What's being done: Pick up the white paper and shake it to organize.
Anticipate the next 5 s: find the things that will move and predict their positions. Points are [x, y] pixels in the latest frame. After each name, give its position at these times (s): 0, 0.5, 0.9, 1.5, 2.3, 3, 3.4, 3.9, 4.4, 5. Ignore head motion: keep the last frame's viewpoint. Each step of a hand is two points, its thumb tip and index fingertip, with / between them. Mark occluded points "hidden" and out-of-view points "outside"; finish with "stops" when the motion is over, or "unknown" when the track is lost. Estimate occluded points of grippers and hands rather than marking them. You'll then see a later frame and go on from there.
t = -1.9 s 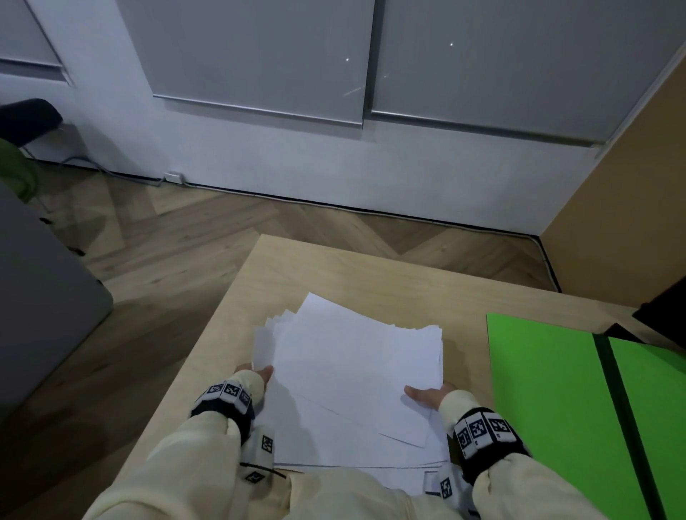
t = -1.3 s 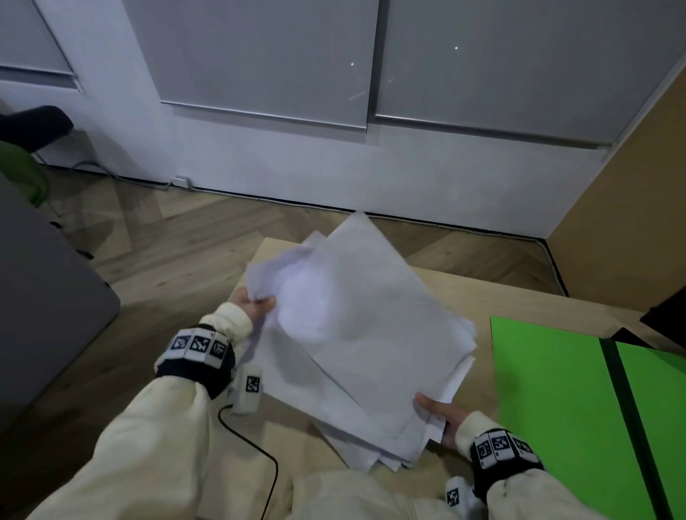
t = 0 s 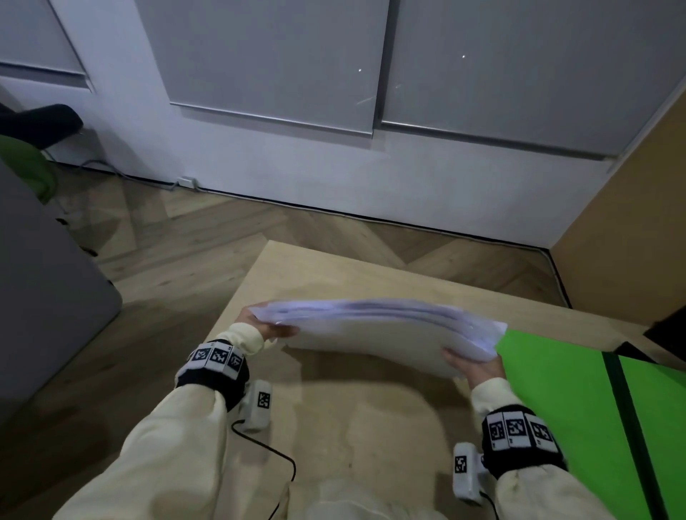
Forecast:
stack of white paper: [381, 332] [377, 325] [379, 317] [380, 316] [381, 318] [380, 306] [378, 332] [376, 325] [373, 333] [374, 331]
left hand: [296, 335]/[293, 313] [311, 310]/[286, 302] [313, 308]/[298, 305] [314, 279]/[307, 292] [312, 268]/[297, 284] [305, 267]/[281, 281] [302, 273]/[287, 283] [315, 281]/[289, 277] [294, 281]/[267, 277] [318, 286]/[277, 273]
right hand: [445, 353]/[458, 335] [436, 354]/[448, 334] [442, 314]/[454, 309] [471, 282]/[469, 312] [470, 290]/[470, 299] [450, 324]/[457, 313] [462, 316]/[457, 321] [436, 329]/[446, 325] [429, 329]/[439, 314] [430, 332]/[443, 324]

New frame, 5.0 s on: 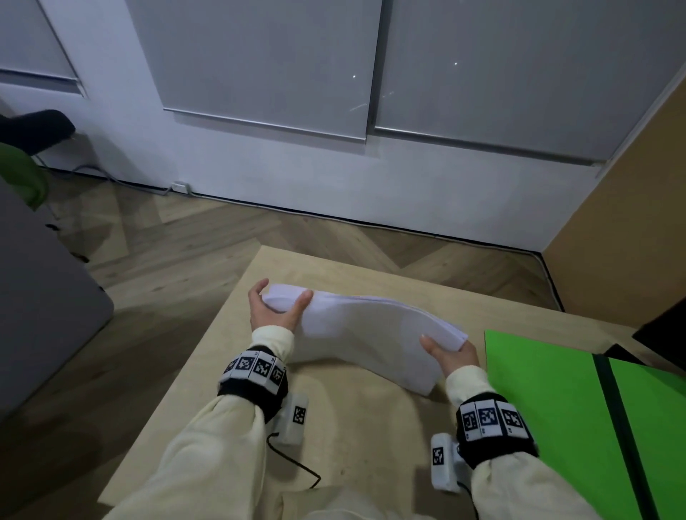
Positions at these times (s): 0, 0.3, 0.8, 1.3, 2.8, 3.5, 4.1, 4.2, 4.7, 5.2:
stack of white paper: [366, 336] [368, 325] [366, 339] [369, 341] [363, 314] [380, 287] [383, 313] [383, 313] [380, 302] [395, 302]
left hand: [310, 292]/[269, 278] [301, 299]/[285, 293] [316, 304]/[294, 298] [300, 284]/[275, 285] [313, 293]/[314, 279] [323, 276]/[326, 275] [337, 247]/[329, 271] [338, 245]/[324, 276] [364, 265]/[350, 268] [359, 280]/[352, 262]
right hand: [421, 336]/[435, 328] [427, 335]/[435, 327] [424, 356]/[440, 345] [423, 358]/[440, 333] [461, 289]/[462, 286] [441, 267]/[442, 258] [464, 262]/[445, 273] [468, 263]/[453, 276] [458, 254]/[450, 257] [447, 276]/[451, 268]

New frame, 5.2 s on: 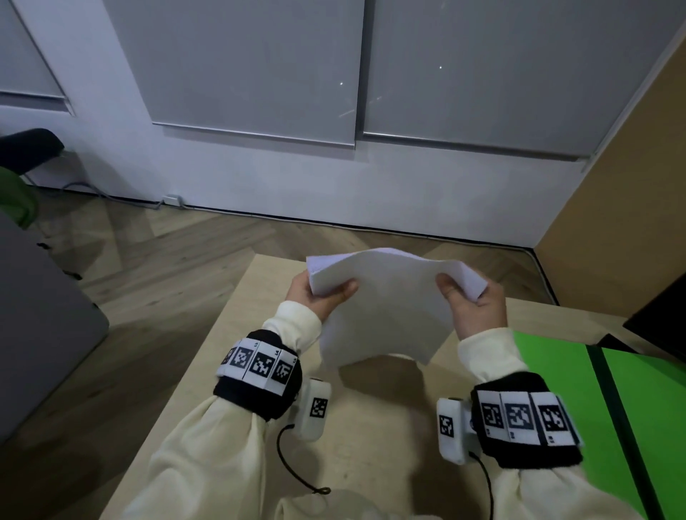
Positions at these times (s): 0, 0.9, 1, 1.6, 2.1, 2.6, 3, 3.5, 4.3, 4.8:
stack of white paper: [388, 303] [375, 336] [366, 342] [371, 302] [369, 342] [362, 316] [363, 279] [359, 322] [366, 329] [358, 326]
left hand: [352, 284]/[344, 267] [337, 269]/[340, 272] [308, 265]/[304, 277] [288, 300]/[286, 295] [306, 320]/[295, 318] [308, 263]/[315, 249] [296, 273]/[294, 266] [331, 305]/[322, 296] [331, 328]/[320, 317] [323, 335]/[308, 323]
right hand: [437, 275]/[441, 267] [423, 311]/[433, 324] [446, 329]/[448, 340] [450, 311]/[440, 307] [435, 344]/[440, 333] [412, 311]/[409, 314] [419, 300]/[416, 293] [392, 305]/[401, 305] [397, 310]/[410, 302] [375, 320]/[395, 320]

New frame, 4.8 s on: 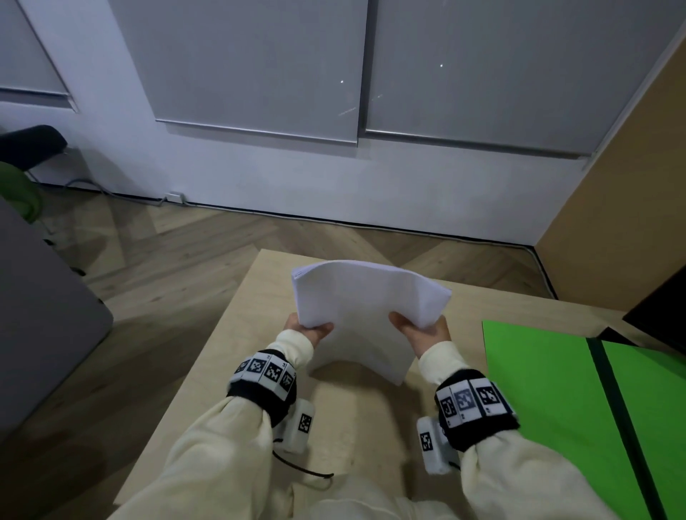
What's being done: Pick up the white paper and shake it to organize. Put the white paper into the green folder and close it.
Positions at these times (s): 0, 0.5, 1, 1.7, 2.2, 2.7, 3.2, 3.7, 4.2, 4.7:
stack of white paper: [364, 316] [372, 317] [433, 378] [617, 441] [603, 437] [583, 437] [516, 408] [452, 399] [455, 400] [459, 402]
green folder with black spine: [618, 419] [618, 419] [618, 419] [618, 419] [644, 435] [625, 434] [468, 398] [410, 395] [430, 395] [449, 403]
left hand: [330, 325]/[315, 314] [333, 326]/[319, 320] [388, 346]/[387, 356] [475, 399]/[471, 391] [515, 405]/[487, 395] [492, 386]/[490, 384] [366, 329]/[358, 316] [315, 333]/[315, 323] [360, 339]/[343, 323] [393, 347]/[361, 320]
right hand: [383, 310]/[401, 311] [401, 319]/[421, 319] [469, 383]/[482, 384] [681, 454]/outside [677, 461]/[685, 465] [637, 447]/[664, 464] [552, 416]/[567, 420] [488, 394]/[508, 394] [502, 409]/[516, 404] [502, 395]/[512, 376]

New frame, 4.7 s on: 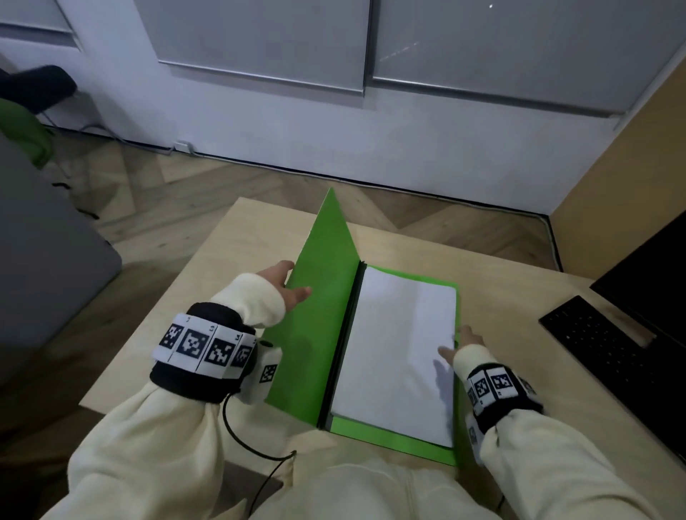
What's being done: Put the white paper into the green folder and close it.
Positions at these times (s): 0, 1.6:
green folder with black spine: [345, 341] [396, 346]
left hand: [311, 289]/[291, 263] [348, 345]/[339, 341]
right hand: [439, 348]/[457, 333] [457, 379]/[455, 369]

